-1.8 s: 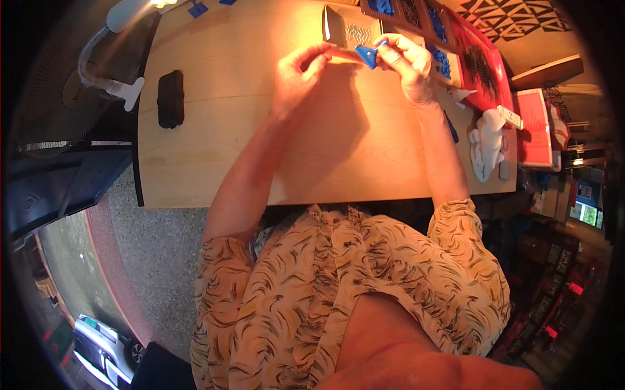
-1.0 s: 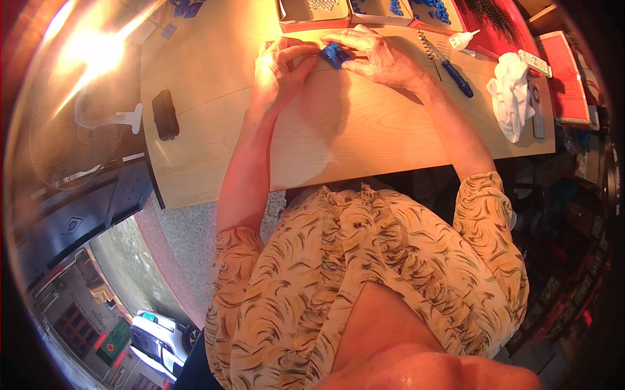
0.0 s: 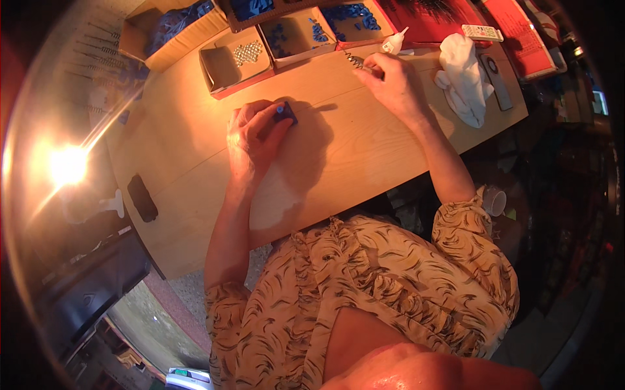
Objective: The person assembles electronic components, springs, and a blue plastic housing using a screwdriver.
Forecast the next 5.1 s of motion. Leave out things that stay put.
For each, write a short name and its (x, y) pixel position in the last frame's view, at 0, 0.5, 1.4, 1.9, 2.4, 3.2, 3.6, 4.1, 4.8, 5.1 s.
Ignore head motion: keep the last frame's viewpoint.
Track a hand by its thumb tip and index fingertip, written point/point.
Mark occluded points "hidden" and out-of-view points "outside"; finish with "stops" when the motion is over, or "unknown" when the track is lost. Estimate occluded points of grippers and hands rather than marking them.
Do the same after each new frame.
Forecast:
thin metal rod with coil spring: (355, 61) (364, 56) (420, 34) (453, 49) (389, 74) (362, 105) (354, 112) (333, 129) (347, 72) (346, 107)
small blue plastic sleeve: hidden hidden hidden (371, 61) (320, 113) (308, 144) (309, 145) (328, 154) (353, 94) (350, 93)
left hand: (284, 122)/(278, 105) (273, 117)/(264, 105) (356, 28)/(359, 27) (350, 68)/(354, 44) (317, 111)/(315, 80) (312, 133)/(314, 105) (314, 136)/(318, 108) (333, 148)/(330, 129) (280, 117)/(272, 102) (287, 114)/(283, 100)
right hand: (360, 72)/(370, 66) (360, 63)/(361, 65) (398, 40)/(396, 40) (432, 45)/(421, 37) (377, 66)/(370, 59) (364, 87)/(357, 77) (362, 91)/(355, 83) (342, 118)/(339, 118) (342, 75)/(348, 81) (363, 66)/(378, 66)

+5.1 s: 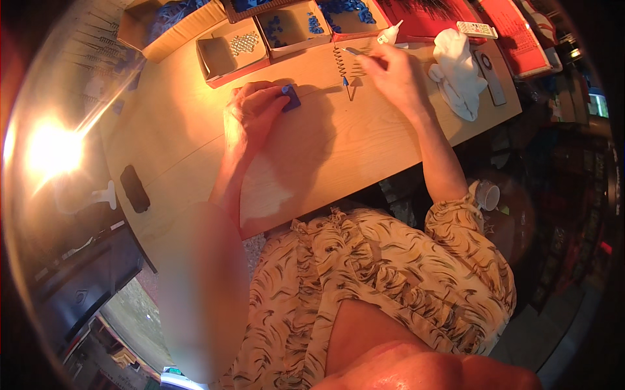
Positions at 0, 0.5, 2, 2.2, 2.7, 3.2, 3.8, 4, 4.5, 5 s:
blue plastic housing: (290, 97) (294, 96) (275, 85) stops
small white glue bottle: (389, 35) (393, 36) (292, 40) (289, 46) (275, 54) (274, 54) (265, 59) (264, 60) (264, 61) (274, 55)
left hand: (282, 102)/(279, 89) (287, 101)/(285, 88) (276, 96)/(267, 77) (278, 94)/(270, 77) (278, 95)/(270, 75) (282, 95)/(273, 73) stops
right hand: (361, 57)/(375, 58) (385, 36)/(397, 31) (321, 29)/(308, 37) (317, 24)/(307, 39) (294, 25)/(295, 43) (294, 28)/(295, 46) (286, 31)/(286, 46) (286, 36)/(289, 42) (280, 48)/(287, 44) (290, 36)/(295, 46)

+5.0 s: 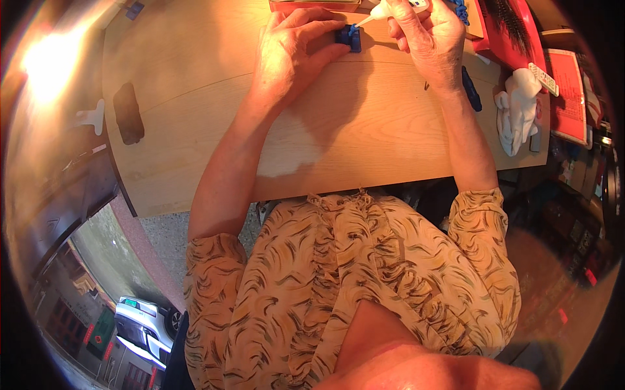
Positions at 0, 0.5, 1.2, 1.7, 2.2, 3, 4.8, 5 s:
blue plastic housing: (350, 38) (349, 38) (338, 37) (336, 41) (339, 40) (342, 38) (342, 32) (345, 33)
thin metal rod with coil spring: (427, 85) (427, 85) (427, 85) (427, 85) (427, 85) (427, 85) (427, 85) (435, 50)
small white glue bottle: (395, 7) (396, 10) (437, 12) (438, 10) (421, 10) (427, 8) (479, 45) (479, 45)
left hand: (348, 50)/(346, 22) (341, 49)/(340, 24) (328, 52)/(328, 24) (328, 54)/(326, 26) (331, 54)/(331, 25) (334, 53)/(333, 25) (336, 44)/(332, 20) (337, 45)/(334, 23)
right hand: outside/(392, 6) outside/(393, 4) outside outside outside outside (446, 43)/(453, 48) (414, 51)/(424, 52)

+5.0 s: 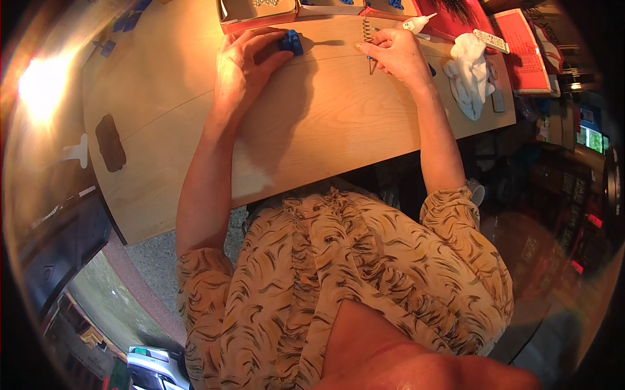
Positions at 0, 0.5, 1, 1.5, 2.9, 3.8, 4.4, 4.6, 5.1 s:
thin metal rod with coil spring: (367, 32) (369, 32) outside (309, 0) outside (294, 4) (285, 7) (292, 3) (291, 1)
small blue plastic sleeve: (369, 57) (371, 54) (321, 20) (306, 20) (308, 19) (298, 26) stops
right hand: (359, 46)/(370, 45) (364, 47)/(368, 45) (327, 13)/(333, 0) (312, 15)/(317, 3) (314, 13)/(317, 5) (305, 22)/(307, 1) (300, 19)/(301, 12) (302, 17)/(304, 10) (306, 11)/(304, 7)

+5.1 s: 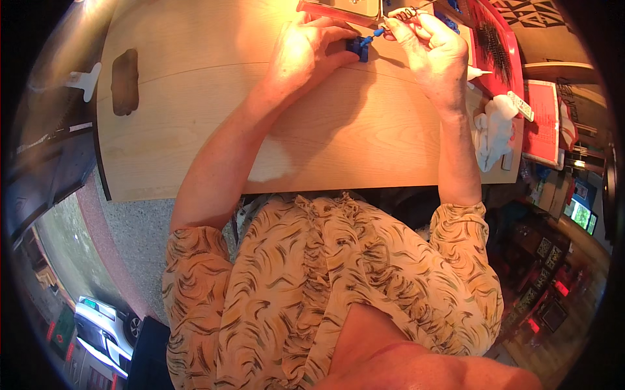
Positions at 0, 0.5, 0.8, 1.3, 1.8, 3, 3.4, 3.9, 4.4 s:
thin metal rod with coil spring: (402, 16) (402, 17) (405, 18) (405, 15) (406, 15) (415, 14) (415, 14) (413, 14) (404, 16)
right hand: (394, 25)/(390, 20) (392, 25)/(392, 21) (395, 24)/(394, 21) (395, 22)/(394, 20) (396, 22)/(396, 17) (404, 19)/(405, 16) (404, 19)/(404, 17) (403, 20)/(402, 18) (395, 24)/(393, 21)

